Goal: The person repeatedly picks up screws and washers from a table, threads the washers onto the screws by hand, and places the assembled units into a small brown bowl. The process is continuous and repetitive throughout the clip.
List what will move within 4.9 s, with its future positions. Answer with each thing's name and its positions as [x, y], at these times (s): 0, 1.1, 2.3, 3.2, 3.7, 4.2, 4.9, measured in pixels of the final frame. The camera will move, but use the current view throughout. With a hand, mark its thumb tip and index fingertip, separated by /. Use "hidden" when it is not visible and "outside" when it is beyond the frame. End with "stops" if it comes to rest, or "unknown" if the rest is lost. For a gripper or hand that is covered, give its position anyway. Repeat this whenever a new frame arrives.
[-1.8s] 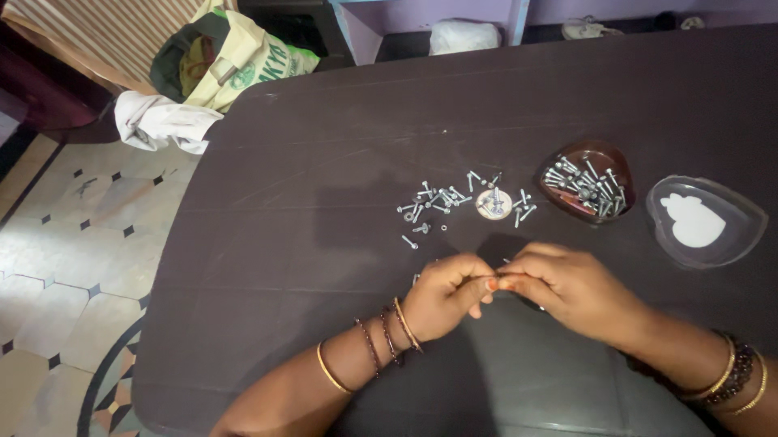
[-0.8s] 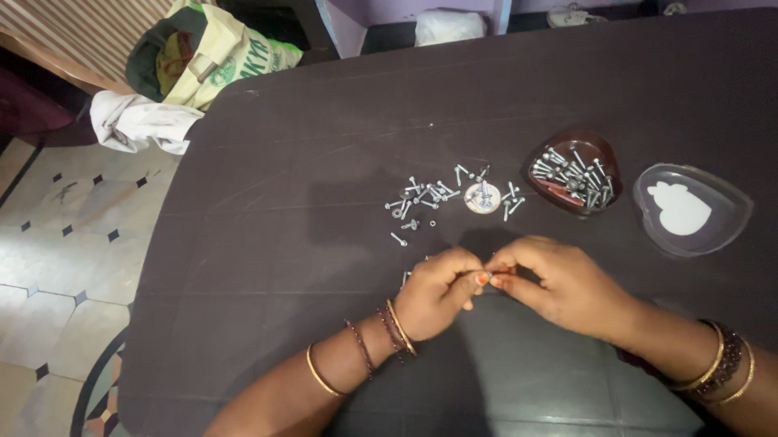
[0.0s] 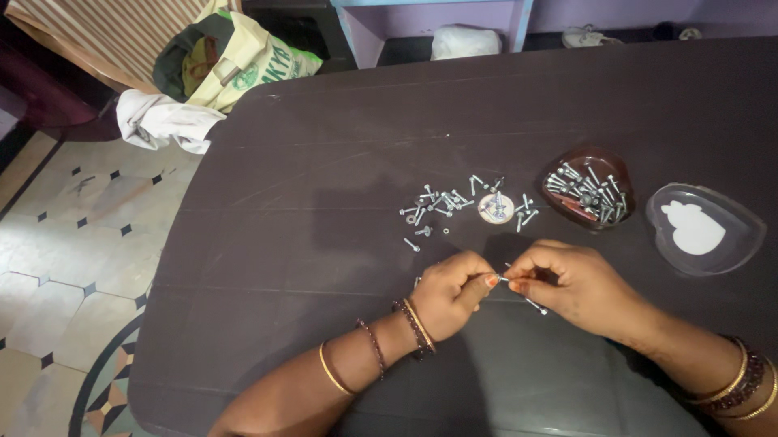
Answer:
silver screw: [503, 279] [609, 152] hidden hidden hidden hidden hidden
silver screw with nut: [497, 203] [497, 203] hidden [502, 269] [500, 276] stops
left hand: [493, 279]/[489, 282] [497, 273]/[499, 259] [442, 239]/[450, 230] [496, 274]/[496, 253] [495, 284]/[496, 269] [498, 296]/[499, 275] [491, 285]/[496, 270]
right hand: [511, 286]/[508, 278] [608, 159]/[613, 148] [479, 228]/[469, 200] [513, 280]/[510, 255] [510, 297]/[515, 275] [514, 295]/[516, 287] [513, 297]/[512, 274]

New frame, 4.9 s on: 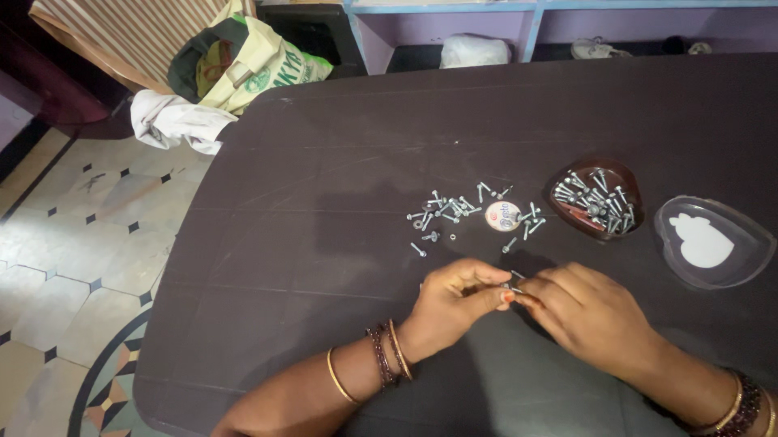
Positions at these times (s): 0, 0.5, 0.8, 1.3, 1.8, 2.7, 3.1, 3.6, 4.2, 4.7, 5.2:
silver screw with nut: [513, 290] [518, 295] [524, 313] [516, 292] [522, 297] [515, 296] [519, 304] [519, 299] [517, 293] [520, 291] [522, 299]
left hand: [504, 293]/[508, 278] [507, 301]/[515, 288] [520, 319]/[522, 306] [504, 296]/[507, 283] [513, 308]/[516, 292] [510, 299]/[512, 289] [512, 312]/[513, 299] [511, 308]/[517, 293] [507, 297]/[511, 284] [509, 294]/[514, 282] [513, 307]/[516, 296]
right hand: [526, 307]/[526, 284] [528, 309]/[533, 293] [535, 315]/[535, 322] [530, 307]/[529, 291] [533, 302]/[527, 306] [527, 309]/[528, 294] [530, 304]/[526, 318] [537, 306]/[532, 305] [530, 306]/[524, 289] [530, 302]/[531, 296] [530, 298]/[525, 308]

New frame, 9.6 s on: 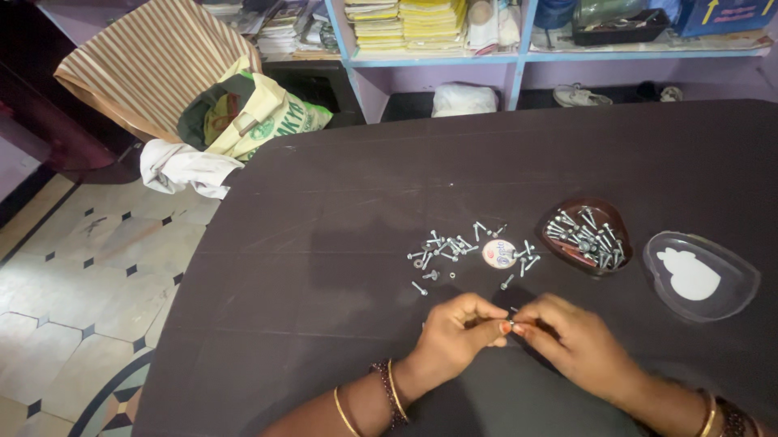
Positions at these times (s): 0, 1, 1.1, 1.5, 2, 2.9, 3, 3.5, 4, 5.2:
silver screw with nut: [511, 323] [508, 322] [508, 321] [509, 317] [510, 316] [511, 325] [511, 326] [511, 330] [623, 202] hidden
left hand: [501, 325]/[503, 316] [499, 324]/[497, 303] [500, 323]/[497, 303] [504, 325]/[501, 308] [508, 323]/[511, 307] [509, 333]/[501, 295] [513, 337]/[505, 300] [505, 336]/[502, 299] [518, 344]/[518, 308] [490, 326]/[492, 310]
right hand: [522, 330]/[521, 320] [514, 337]/[507, 317] [519, 332]/[510, 312] [522, 324]/[517, 313] [520, 319]/[520, 310] [513, 355]/[504, 320] [508, 363]/[502, 331] [514, 337]/[512, 318] [631, 202]/[630, 193] [592, 215]/[593, 208]

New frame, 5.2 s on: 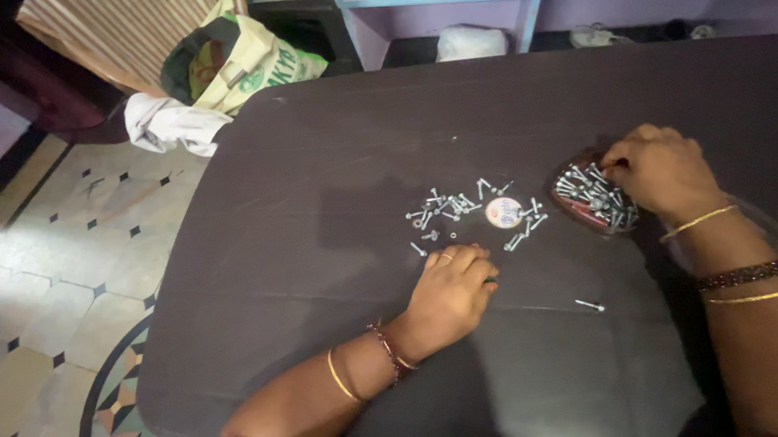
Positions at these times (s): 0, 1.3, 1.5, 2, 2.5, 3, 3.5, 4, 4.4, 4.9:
short silver screw with washer: hidden hidden hidden hidden [486, 229] [612, 161] hidden hidden hidden hidden
flat metal washer: hidden hidden hidden hidden [470, 276] [470, 276] [470, 276] [470, 276] [470, 276] [478, 290]
left hand: [493, 288]/[495, 272] [486, 282]/[492, 275] [482, 283]/[494, 278] [485, 272]/[488, 254] [458, 243]/[466, 236] [485, 268]/[490, 257] [483, 269]/[490, 258] [389, 203]/[391, 192] [399, 238]/[398, 229] [423, 223]/[417, 205]
right hand: [607, 173]/[609, 165] [514, 225]/[516, 209] [512, 229]/[506, 221] [507, 239]/[509, 227] [503, 221]/[493, 223] [618, 165]/[625, 159] [614, 177]/[615, 179] [543, 197]/[551, 190] [471, 266]/[470, 255] [465, 277]/[460, 264]

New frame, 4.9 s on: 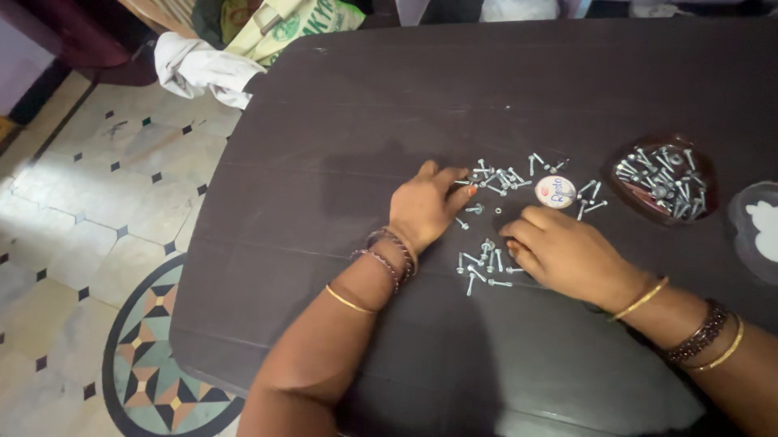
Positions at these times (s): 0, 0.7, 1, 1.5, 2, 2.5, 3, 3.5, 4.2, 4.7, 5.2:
silver screw with wide washer: hidden hidden hidden [541, 259] [541, 263] [640, 196] [757, 118] [709, 139] hidden hidden hidden
flat metal washer: [521, 263] [552, 295] [576, 281] stops
left hand: [471, 190]/[465, 171] [480, 216]/[499, 193] [499, 219]/[503, 214] [535, 249]/[539, 238] [532, 268]/[551, 235] [544, 279]/[538, 261] [557, 283]/[554, 264] [550, 274]/[556, 260] [543, 274]/[545, 263] [546, 297]/[539, 264] [546, 257]/[548, 241]
right hand: [512, 250]/[506, 236] [543, 285]/[532, 267] [542, 279]/[531, 259] [552, 279]/[543, 254] [554, 276]/[546, 259] [567, 264]/[557, 251] [764, 126]/[768, 117] [718, 138]/[719, 136] [695, 149]/[684, 154] [682, 143]/[681, 141] [640, 314]/[638, 283]

